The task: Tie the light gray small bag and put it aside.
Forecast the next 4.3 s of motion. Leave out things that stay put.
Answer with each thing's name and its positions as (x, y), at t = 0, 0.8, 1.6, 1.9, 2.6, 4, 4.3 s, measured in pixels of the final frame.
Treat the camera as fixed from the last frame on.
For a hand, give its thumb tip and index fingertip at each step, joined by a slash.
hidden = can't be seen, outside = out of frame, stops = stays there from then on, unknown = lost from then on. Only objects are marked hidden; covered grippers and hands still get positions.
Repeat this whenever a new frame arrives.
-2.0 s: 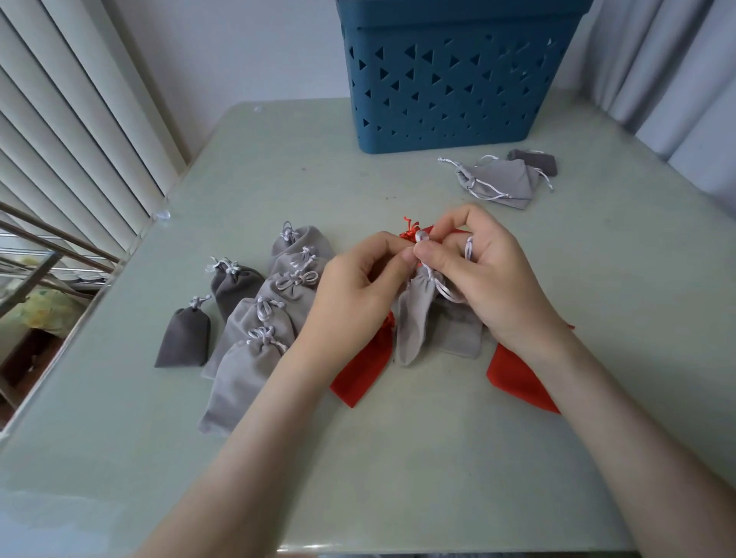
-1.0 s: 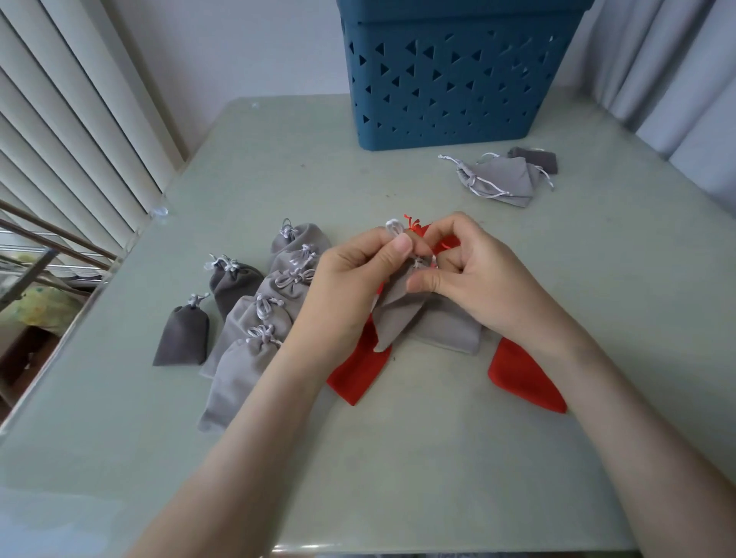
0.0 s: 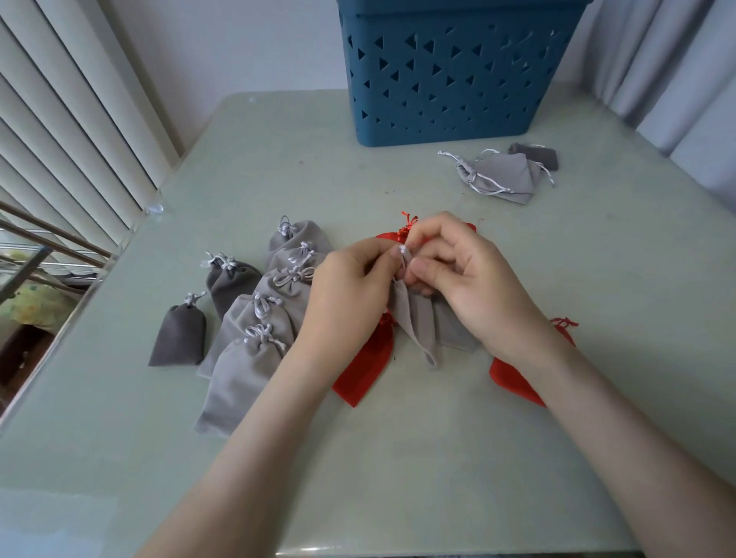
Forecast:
light gray drawstring pouch: (415, 318) (418, 316) (421, 322) (445, 306) (423, 320) (432, 310) (432, 312)
left hand: (401, 245)/(414, 264) (402, 248)/(417, 262) (407, 243)/(420, 253) (408, 237)/(424, 244) (412, 248)/(424, 251) (402, 242)/(409, 239) (402, 242)/(410, 242)
right hand: (409, 260)/(407, 250) (411, 250)/(416, 237) (407, 263)/(415, 280) (418, 254)/(412, 260) (412, 264)/(416, 276) (417, 247)/(403, 241) (422, 243)/(416, 241)

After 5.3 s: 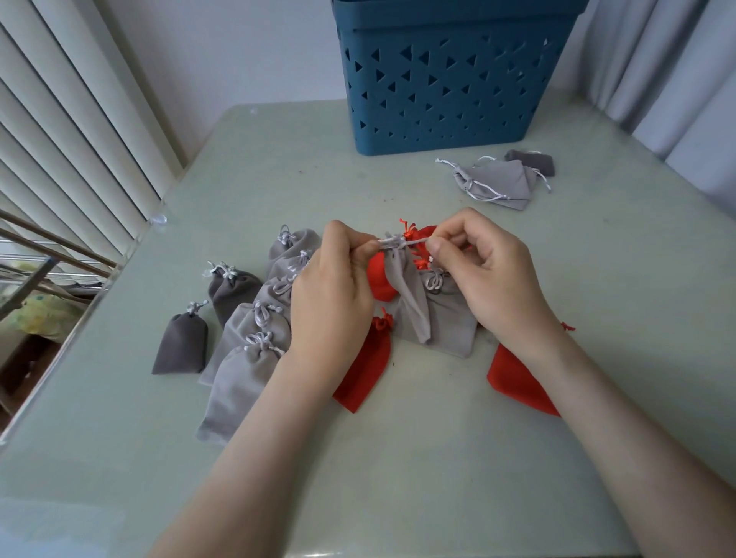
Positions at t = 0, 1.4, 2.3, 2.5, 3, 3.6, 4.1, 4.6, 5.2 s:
light gray drawstring pouch: (408, 293) (462, 366) stops
light gray drawstring pouch: (499, 179) (499, 179) (514, 146) (487, 224) (428, 296) (447, 315) (454, 338) (457, 342) (453, 347)
left hand: (364, 237)/(362, 246) (419, 187)/(421, 188) (470, 137)/(453, 187) (422, 168)/(462, 204) (375, 235)/(411, 251) (361, 232)/(385, 259) (424, 269)/(422, 289) (390, 239)/(422, 277) (402, 257)/(402, 255)
right hand: (429, 240)/(430, 250) (486, 228)/(487, 203) (537, 107)/(522, 131) (501, 183)/(492, 184) (443, 258)/(432, 252) (499, 220)/(490, 212) (440, 260)/(462, 209) (418, 275)/(453, 214) (433, 256)/(429, 274)

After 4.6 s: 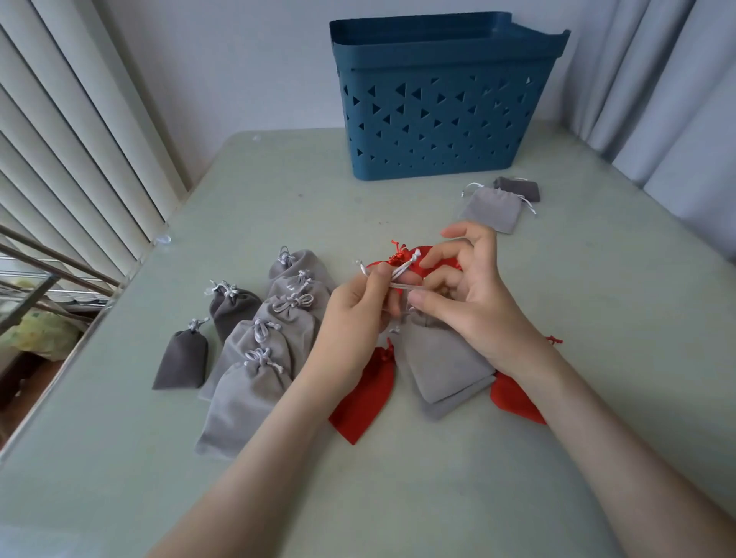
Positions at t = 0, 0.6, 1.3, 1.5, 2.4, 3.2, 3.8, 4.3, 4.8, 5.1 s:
light gray drawstring pouch: (445, 358) (441, 362) (439, 363) (437, 361) (418, 333) (414, 330) (409, 303) (414, 326) (408, 329) (412, 334)
left hand: (383, 261)/(413, 296) (394, 277)/(394, 275) (384, 277)/(399, 260) (402, 276)/(410, 275) (403, 276)/(402, 240) (405, 275)/(403, 282) (390, 264)/(405, 276) (397, 277)/(416, 278) (398, 278)/(406, 286) (401, 287)/(423, 289)
right hand: (409, 294)/(440, 238) (423, 276)/(419, 293) (415, 267)/(406, 276) (436, 251)/(429, 252) (401, 308)/(404, 312) (406, 284)/(411, 283) (415, 274)/(412, 249) (424, 280)/(437, 302) (411, 292)/(397, 291) (405, 294)/(409, 270)

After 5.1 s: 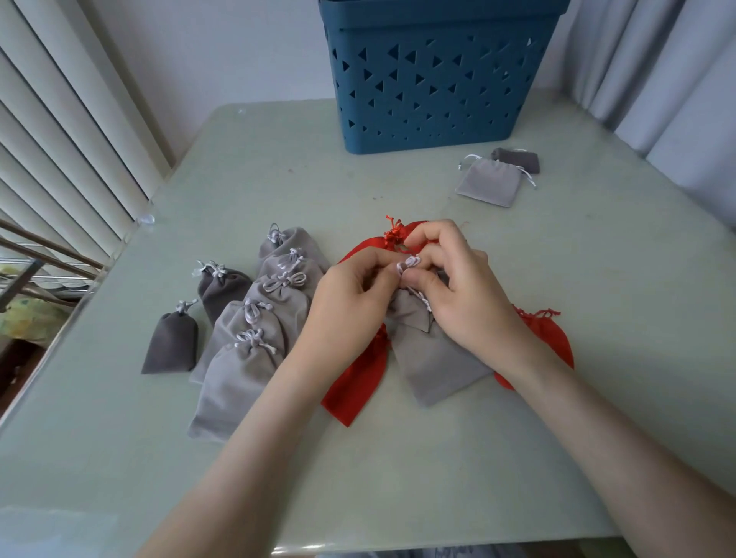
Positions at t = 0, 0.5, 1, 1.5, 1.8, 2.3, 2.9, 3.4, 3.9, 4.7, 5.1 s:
light gray drawstring pouch: (409, 312) (409, 311) (406, 307) (424, 316) (448, 315) (421, 328) (412, 328) (414, 327) (410, 317) (409, 302) (402, 328)
left hand: (397, 263)/(421, 264) (397, 248)/(406, 278) (398, 251)/(410, 261) (402, 247)/(419, 257) (413, 258)/(422, 261) (402, 267)/(403, 273) (399, 273)/(397, 273) (404, 266)/(399, 267) (399, 260)/(396, 265) (395, 234)/(387, 250) (436, 211)/(376, 222)
right hand: (402, 270)/(406, 244) (406, 256)/(414, 259) (392, 268)/(400, 281) (410, 258)/(410, 269) (421, 271)/(417, 275) (402, 278)/(406, 284) (413, 268)/(407, 274) (412, 269)/(400, 265) (409, 259)/(412, 264) (434, 233)/(421, 240) (466, 228)/(465, 217)

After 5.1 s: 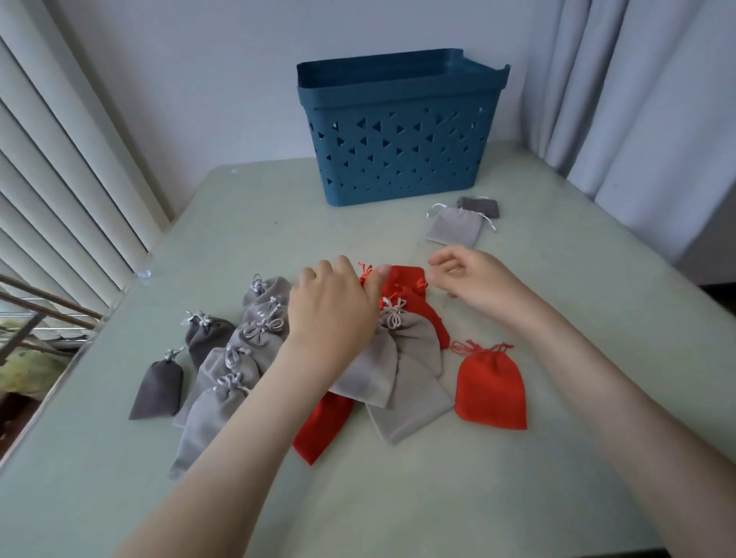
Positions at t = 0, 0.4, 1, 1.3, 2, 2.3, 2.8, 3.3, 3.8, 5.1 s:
light gray drawstring pouch: (370, 366) (355, 378) stops
light gray drawstring pouch: (454, 227) (452, 226) (440, 211) (391, 264) (381, 329) (383, 334) (379, 333) (380, 343) (377, 352) (400, 348)
left hand: (388, 262)/(345, 270) (417, 228)/(408, 234) (431, 196)/(407, 225) (359, 227)/(383, 241) (345, 283)/(367, 283) (354, 285)/(372, 284) (316, 287)/(304, 310) (331, 287)/(359, 275) (367, 305)/(360, 291) (362, 289)/(372, 296)
right hand: (424, 272)/(425, 262) (469, 224)/(479, 222) (460, 217)/(457, 213) (424, 260)/(405, 245) (385, 279)/(377, 288) (391, 277)/(375, 287) (432, 256)/(426, 272) (390, 275)/(387, 282) (361, 289)/(356, 293) (393, 286)/(378, 263)

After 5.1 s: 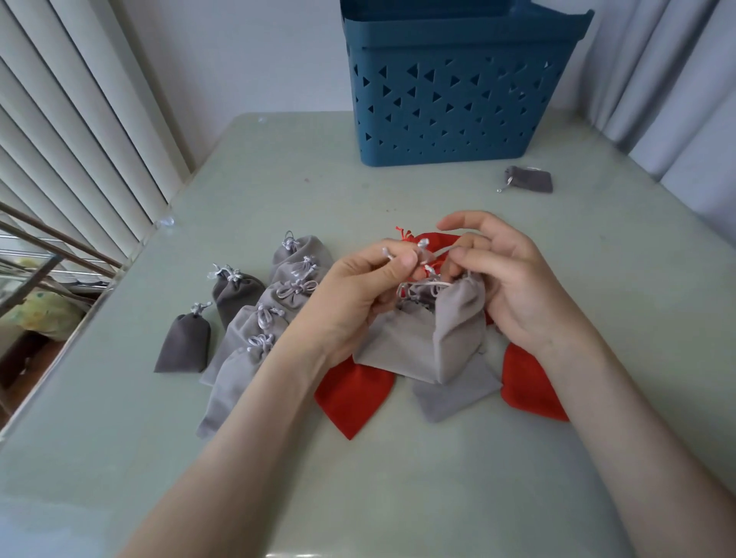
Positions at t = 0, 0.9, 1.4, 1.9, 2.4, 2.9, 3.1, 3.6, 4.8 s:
light gray drawstring pouch: (459, 326) (440, 343) (440, 279) (438, 316) (434, 313) (436, 321) (434, 310) (410, 337) (415, 343)
left hand: (419, 255)/(432, 264) (408, 258)/(399, 261) (345, 236)/(349, 252) (399, 230)/(394, 253) (418, 261)/(422, 264) (440, 275)/(446, 279) (418, 260)/(431, 268) (419, 258)/(432, 287) (405, 258)/(410, 300)
right hand: (453, 255)/(437, 228) (425, 263)/(413, 261) (500, 220)/(497, 229) (422, 257)/(421, 271) (428, 264)/(422, 268) (427, 253)/(430, 262) (429, 256)/(435, 248) (446, 266)/(456, 296) (415, 275)/(408, 264)

